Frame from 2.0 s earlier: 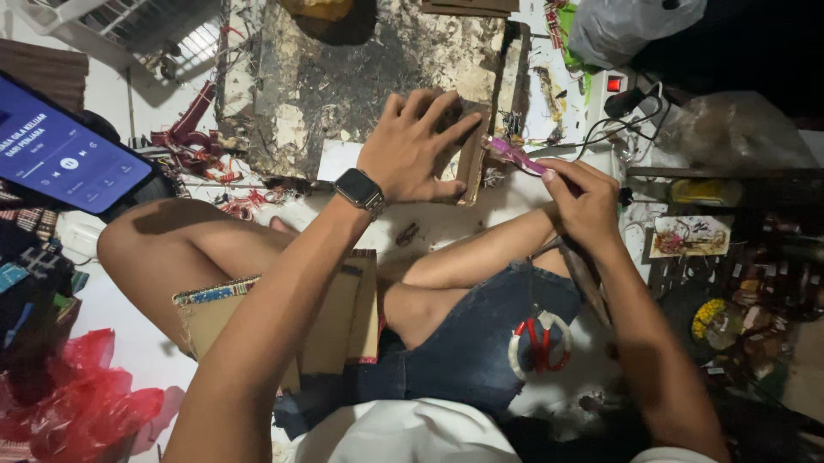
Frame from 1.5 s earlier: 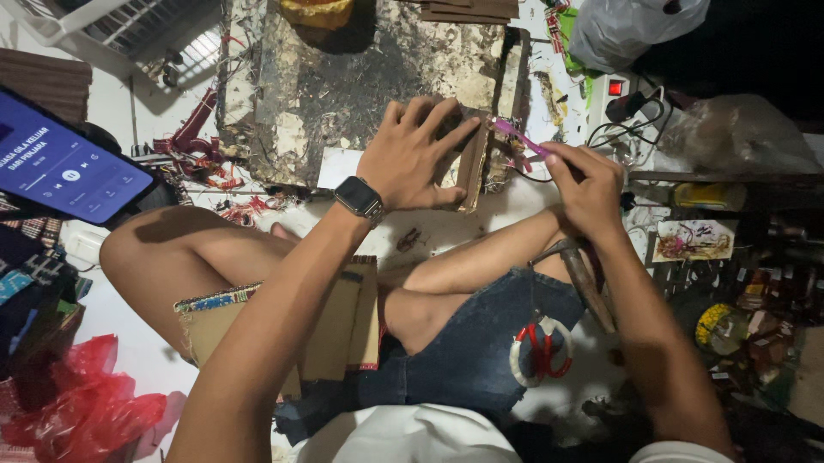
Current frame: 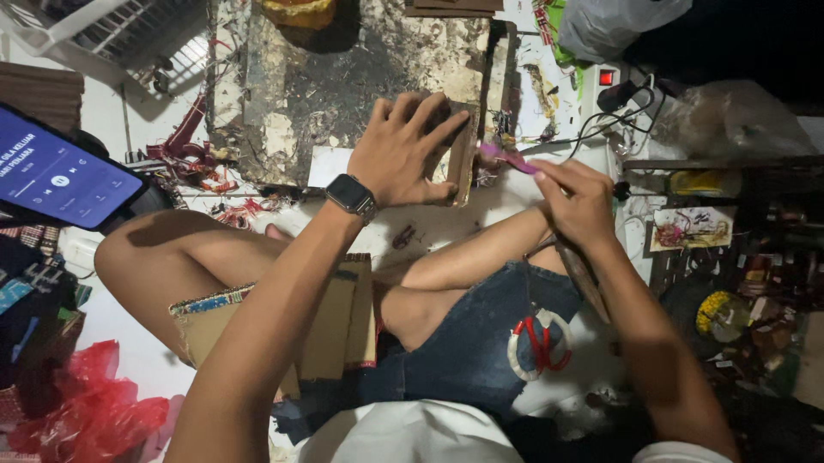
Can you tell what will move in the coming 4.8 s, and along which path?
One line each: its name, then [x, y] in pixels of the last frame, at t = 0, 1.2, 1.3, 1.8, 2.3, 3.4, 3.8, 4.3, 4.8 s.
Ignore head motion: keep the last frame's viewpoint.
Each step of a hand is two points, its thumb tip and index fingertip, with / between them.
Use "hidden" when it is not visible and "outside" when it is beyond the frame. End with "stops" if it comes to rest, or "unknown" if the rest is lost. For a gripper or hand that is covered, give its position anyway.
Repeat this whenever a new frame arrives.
purple toothbrush: [518, 162] [514, 186] [512, 184] [513, 175] [514, 141] [517, 147] [511, 169] [494, 268] [497, 293]
left hand: [448, 189]/[460, 116] [457, 187]/[464, 113] [457, 187]/[463, 112] [457, 188]/[464, 112] [451, 189]/[461, 116] [449, 189]/[464, 115] [449, 189]/[461, 116] [452, 169]/[462, 113] [444, 134]/[452, 101]
right hand: [536, 175]/[528, 164] [535, 200]/[527, 188] [534, 198]/[525, 187] [537, 189]/[531, 175] [533, 157]/[526, 144] [535, 162]/[529, 150] [526, 187]/[521, 176] [514, 278]/[506, 267] [510, 318]/[502, 302]

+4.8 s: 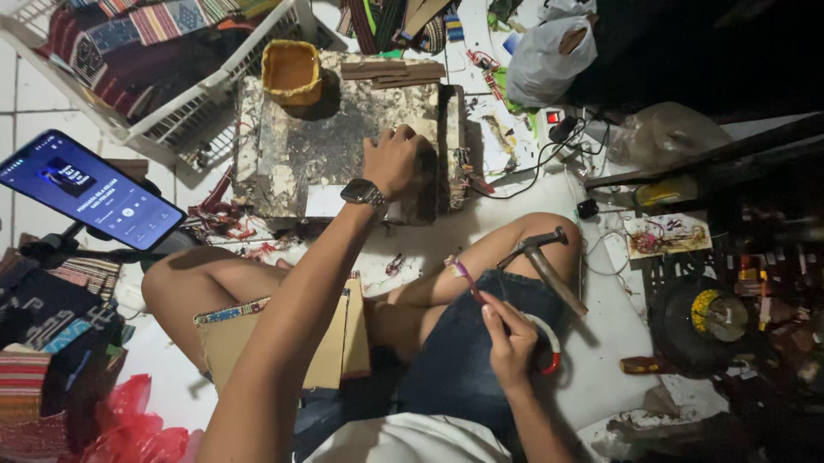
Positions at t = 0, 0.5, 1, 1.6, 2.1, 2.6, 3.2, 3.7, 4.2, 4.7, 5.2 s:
purple toothbrush: [474, 288] [505, 250] [402, 238] [333, 267] [359, 242] [390, 238] [422, 234] [514, 229] [578, 243] [593, 240] [555, 231]
brown strip: [427, 180] [423, 185] [327, 245] [165, 235] [72, 230] [77, 220] [81, 213] [81, 213] hidden hidden hidden
left hand: [420, 169]/[423, 144] [412, 180]/[401, 136] [297, 248]/[283, 222] outside [64, 226]/[61, 226] [73, 214]/[80, 219] [87, 231]/[98, 232] [129, 344]/[153, 340] [258, 252]/[252, 239] [368, 100]/[362, 108] [380, 56]/[380, 59]
right hand: [488, 309]/[480, 296] [489, 284]/[483, 259] [370, 264]/[374, 256] [323, 291]/[323, 278] [354, 274]/[353, 264] unknown

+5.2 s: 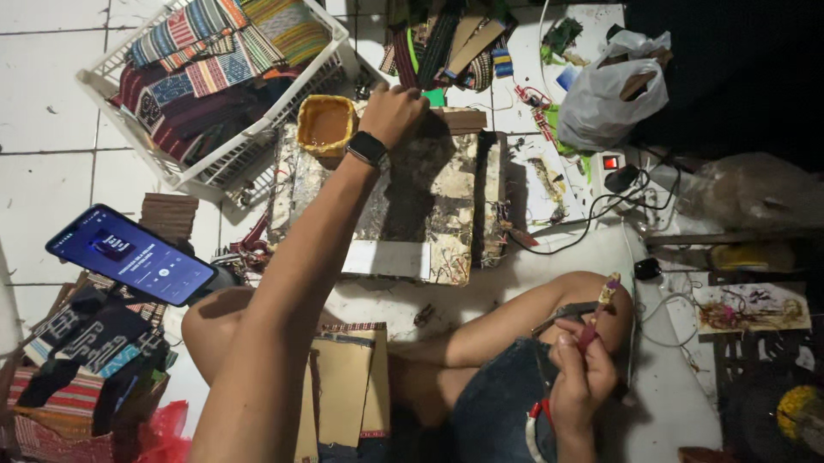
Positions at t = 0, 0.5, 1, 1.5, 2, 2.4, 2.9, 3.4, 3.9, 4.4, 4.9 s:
purple toothbrush: [595, 319] [588, 325] [477, 300] [470, 298] [485, 269] [487, 266] [489, 271] [526, 236] [345, 136] [334, 113] [374, 107]
brown strip: [422, 121] [412, 171] [431, 292] [436, 288] [458, 243] [459, 238] [456, 243] [450, 247] [443, 256] [440, 249] [442, 249]
left hand: [416, 106]/[415, 108] [414, 156]/[411, 153] [422, 272]/[421, 267] [425, 265]/[426, 261] [453, 212]/[443, 213] [456, 215]/[444, 212] [455, 254]/[463, 225] [454, 267]/[456, 218] [447, 266]/[429, 248] [444, 263]/[440, 225] [451, 261]/[451, 215]
right hand: [566, 337]/[560, 325] [552, 342]/[547, 328] [446, 322]/[449, 315] [446, 319]/[443, 327] [460, 280]/[459, 284] [461, 277]/[461, 283] [461, 280]/[462, 288] [518, 273]/[510, 258] [372, 148]/[360, 137] [362, 123]/[357, 119] [401, 120]/[381, 103]

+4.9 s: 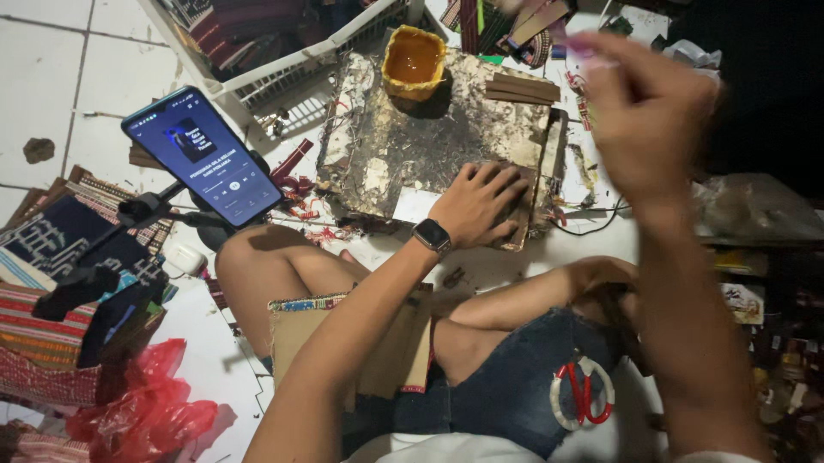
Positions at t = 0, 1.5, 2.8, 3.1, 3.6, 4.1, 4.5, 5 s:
purple toothbrush: [566, 42] [566, 227] [454, 66] [439, 66] [497, 46] [534, 132] [556, 185] [579, 239]
left hand: [519, 224]/[527, 179] [511, 233]/[525, 182] [512, 231]/[494, 198] [511, 231]/[504, 193] [513, 232]/[520, 179] stops
right hand: [594, 61]/[577, 40] [582, 236]/[575, 225] [482, 81]/[476, 73] [458, 78]/[454, 70] [531, 51]/[519, 48] unknown

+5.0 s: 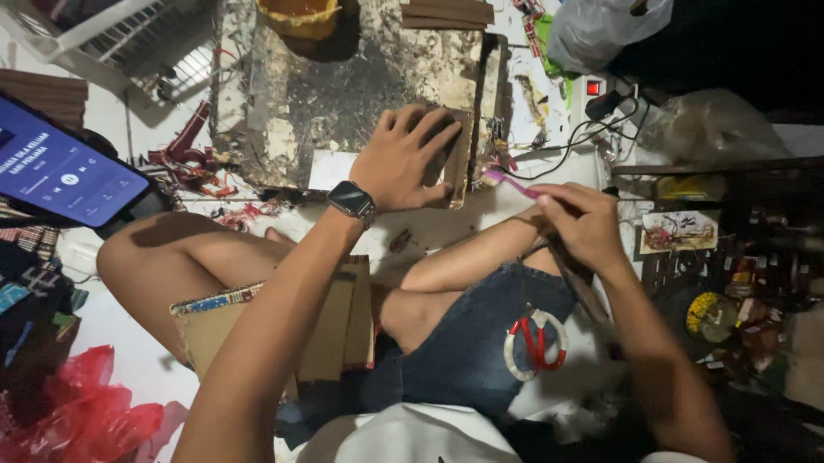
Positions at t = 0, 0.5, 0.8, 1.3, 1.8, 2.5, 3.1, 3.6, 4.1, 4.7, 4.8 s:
purple toothbrush: [520, 188] [501, 194] [504, 184] [508, 162] [508, 132] [509, 157] [507, 191] [500, 208] [510, 171] [503, 184] [500, 199]
right hand: [539, 196]/[531, 189] [521, 200]/[512, 195] [521, 193]/[513, 185] [523, 171]/[515, 161] [525, 146]/[520, 134] [524, 168]/[518, 156] [525, 201]/[518, 189] [519, 216]/[511, 205] [524, 184]/[518, 173] [522, 196]/[516, 186] [519, 209]/[512, 198]

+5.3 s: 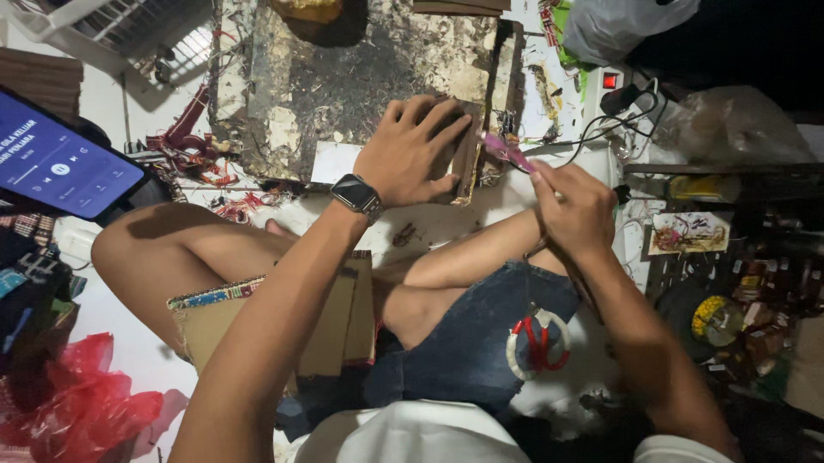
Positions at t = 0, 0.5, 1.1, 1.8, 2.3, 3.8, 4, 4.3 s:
purple toothbrush: [518, 158] [512, 208] [517, 134] [514, 213] [520, 131] [524, 294] [559, 275] [530, 241]
brown strip: [466, 154] [466, 153] [466, 154] [468, 154] [466, 156] [462, 150] [486, 158] [424, 199]
left hand: [453, 179]/[466, 123] [455, 179]/[467, 122] [453, 180]/[465, 122] [453, 180]/[467, 122] [453, 180]/[466, 122] [462, 130]/[467, 111] [485, 151]/[482, 114] [395, 192]/[367, 155]
right hand: [532, 177]/[528, 165] [530, 217]/[524, 207] [537, 155]/[531, 144] [527, 225]/[520, 214] [536, 150]/[531, 140] [535, 318]/[530, 298] [548, 304]/[545, 281] [494, 284]/[490, 247]

